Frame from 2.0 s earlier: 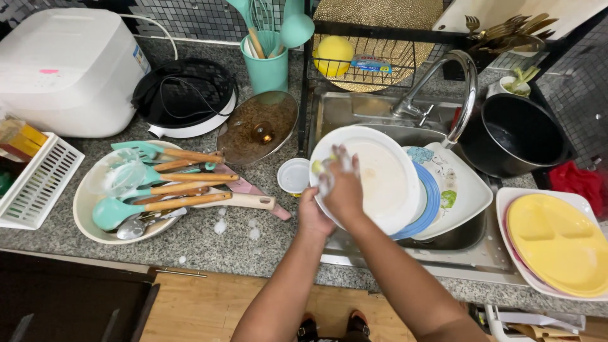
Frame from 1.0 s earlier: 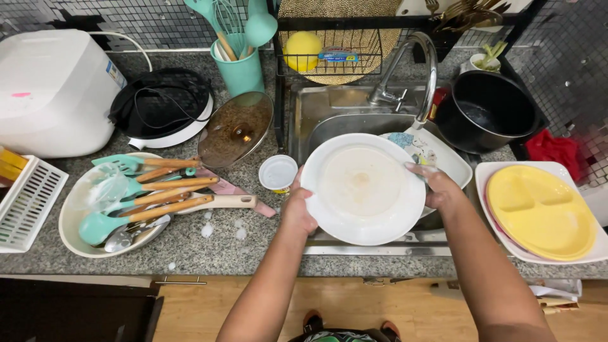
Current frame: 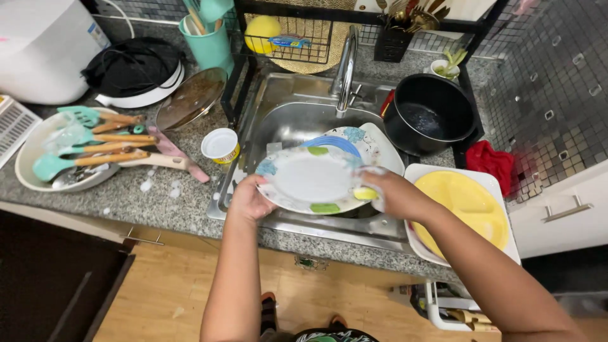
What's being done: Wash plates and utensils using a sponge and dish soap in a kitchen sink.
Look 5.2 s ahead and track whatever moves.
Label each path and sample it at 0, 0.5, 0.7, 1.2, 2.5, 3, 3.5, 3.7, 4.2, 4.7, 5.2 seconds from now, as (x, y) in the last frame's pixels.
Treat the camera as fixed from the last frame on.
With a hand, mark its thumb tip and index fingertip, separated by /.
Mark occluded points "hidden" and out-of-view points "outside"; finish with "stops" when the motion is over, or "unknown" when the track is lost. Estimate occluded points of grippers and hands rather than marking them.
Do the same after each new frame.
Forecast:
round white floral plate: (313, 181) (345, 178) (340, 180) (367, 192) (435, 211) (475, 215) (485, 207) (489, 208) (476, 214) stops
soapy yellow sponge: (366, 193) (316, 203) (347, 216) (517, 181) outside (543, 184) (537, 186) (534, 183) (429, 177) (376, 167) (367, 162)
yellow divided plate stacked on pink plate: (460, 215) (460, 215) (460, 215) (460, 215) (538, 170) (481, 203) (486, 207) (494, 208) (489, 218) stops
blue-rimmed white plate: (331, 149) (331, 149) (331, 149) (331, 149) (331, 149) (331, 149) (331, 149) (331, 149) (344, 168) (339, 169) (337, 175)
left hand: (264, 178)/(283, 170) (309, 208)/(319, 190) (307, 209)/(319, 194) (330, 200)/(333, 190) (405, 202)/(399, 189) (448, 197)/(434, 190) (453, 200)/(424, 183) (456, 203)/(427, 186) (390, 182)/(380, 169) (326, 184)/(321, 166) (311, 168)/(311, 156)
right hand: (373, 204)/(355, 183) (330, 215)/(320, 197) (358, 225)/(348, 208) (512, 186)/(520, 170) (601, 151)/outside (534, 187)/(536, 175) (529, 195)/(535, 182) (532, 190)/(540, 171) (424, 184)/(439, 165) (369, 167)/(384, 161) (366, 166)/(376, 162)

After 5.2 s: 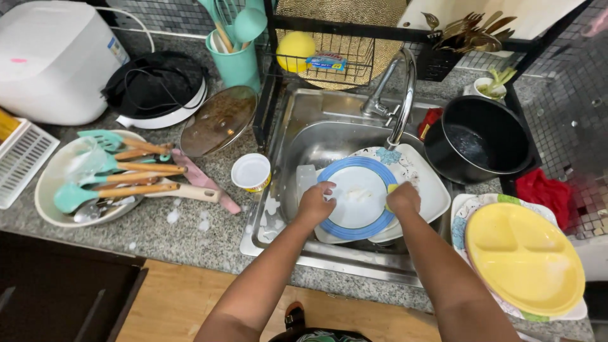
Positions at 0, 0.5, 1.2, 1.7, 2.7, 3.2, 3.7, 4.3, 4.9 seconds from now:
soapy yellow sponge: (391, 190) (399, 165) (392, 197) (328, 187) (309, 174) (345, 160) (321, 170) (355, 175) (340, 190)
blue-rimmed white plate: (356, 198) (366, 181) (340, 179) (323, 197) (325, 191) (327, 189) (326, 175) (315, 165) (313, 159)
left hand: (334, 200)/(334, 186) (335, 196)/(321, 171) (320, 201)/(326, 189) (306, 208)/(308, 184) (305, 204)/(302, 178) (305, 212)/(309, 174) (307, 202)/(301, 164) (294, 195)/(289, 159) (282, 164)/(281, 155)
right hand: (391, 194)/(401, 190) (392, 169)/(406, 156) (388, 182)/(385, 184) (329, 185)/(342, 174) (310, 179)/(315, 162) (339, 173)/(353, 155) (321, 175)/(329, 161) (355, 187)/(365, 170) (340, 197)/(345, 183)

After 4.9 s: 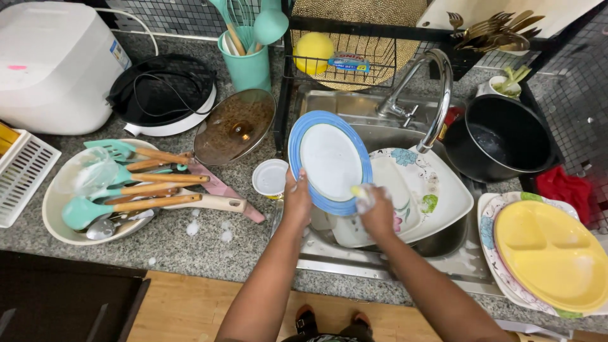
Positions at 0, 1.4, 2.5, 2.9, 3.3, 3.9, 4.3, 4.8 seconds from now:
soapy yellow sponge: (359, 194) (305, 167) (329, 186) (368, 138) (332, 187) (355, 134) (330, 170) (349, 137)
blue-rimmed white plate: (330, 162) (339, 202) (368, 204) (374, 195) (368, 193) (369, 190) (359, 193) (370, 203)
left hand: (303, 170)/(299, 160) (316, 219)/(306, 194) (344, 231)/(325, 191) (360, 247)/(341, 201) (341, 222)/(339, 194) (355, 224)/(345, 197) (345, 222)/(335, 198) (353, 224)/(340, 201)
right hand: (360, 201)/(364, 186) (311, 166)/(304, 159) (340, 199)/(325, 175) (363, 143)/(368, 128) (336, 196)/(327, 180) (357, 138)/(362, 127) (330, 176)/(325, 164) (350, 144)/(351, 134)

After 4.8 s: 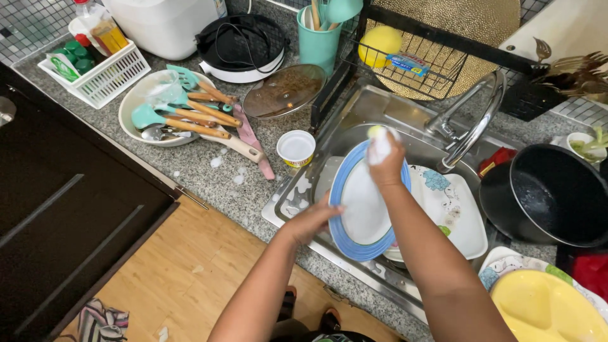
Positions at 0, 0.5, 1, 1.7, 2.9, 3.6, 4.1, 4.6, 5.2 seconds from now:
soapy yellow sponge: (376, 134) (383, 140) (391, 190) (380, 195) (360, 190) (391, 184) (362, 195) (390, 183) (396, 199)
blue-rimmed white plate: (369, 199) (366, 195) (358, 171) (361, 173) (366, 198) (360, 191) (350, 166) (339, 159) (337, 192)
left hand: (343, 209)/(343, 188) (339, 219)/(344, 192) (344, 195)/(337, 175) (337, 179)/(339, 172) (331, 188)/(336, 181) (335, 207)/(335, 196) (328, 191)/(324, 177) (292, 169)/(297, 159) (289, 162)/(303, 143)
right hand: (375, 140)/(380, 132) (377, 149)/(385, 132) (386, 195)/(402, 182) (380, 199)/(379, 191) (362, 192)/(369, 184) (384, 187)/(412, 181) (360, 200)/(371, 187) (376, 180)/(382, 170) (390, 196)/(393, 185)

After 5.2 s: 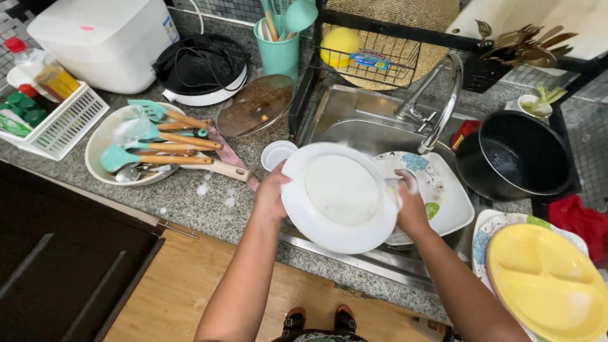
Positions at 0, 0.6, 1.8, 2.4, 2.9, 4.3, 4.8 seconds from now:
soapy yellow sponge: (395, 193) (337, 172) (393, 123) (330, 162) (381, 121) (338, 156) (362, 129)
blue-rimmed white plate: (339, 198) (356, 186) (368, 179) (362, 178) (371, 189) (373, 186) (377, 191)
left hand: (288, 179)/(296, 157) (335, 179)/(334, 156) (339, 217)/(346, 187) (338, 198)/(343, 175) (344, 212)/(347, 190) (344, 195)/(348, 179) (332, 193)/(339, 183)
right hand: (389, 191)/(389, 179) (329, 177)/(342, 163) (384, 123)/(388, 116) (324, 171)/(329, 163) (373, 120)/(377, 113) (329, 157)/(335, 146) (352, 125)/(360, 126)

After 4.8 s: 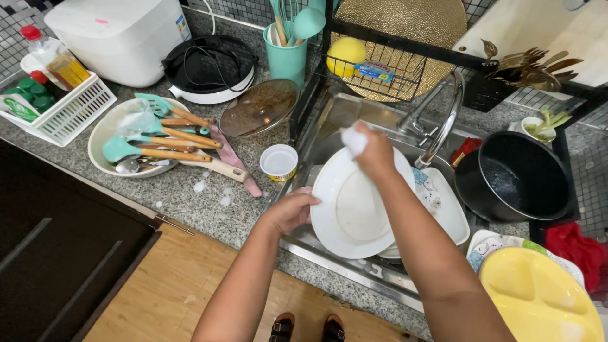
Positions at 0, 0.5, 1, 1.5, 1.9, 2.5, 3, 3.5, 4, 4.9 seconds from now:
soapy yellow sponge: (351, 140) (340, 149) (351, 180) (350, 150) (351, 190) (371, 188) (327, 173) (390, 163) (327, 184) (404, 189)
blue-rimmed white plate: (362, 201) (353, 200) (339, 170) (355, 186) (337, 174) (336, 176) (351, 186) (346, 174) (346, 176) (346, 189)
left hand: (317, 200)/(326, 191) (317, 207)/(330, 184) (308, 191)/(317, 171) (323, 205)/(331, 181) (317, 199)/(318, 176) (318, 201)/(317, 177) (330, 207)/(335, 183) (323, 206)/(329, 179) (326, 198)/(328, 176) (308, 205)/(316, 182)
right hand: (342, 135)/(350, 137) (329, 147)/(347, 142) (351, 189)/(367, 160) (350, 157)/(358, 144) (350, 202)/(354, 189) (371, 208)/(376, 190) (329, 190)/(331, 169) (390, 178)/(395, 165) (325, 187)/(335, 177) (390, 188)/(390, 192)

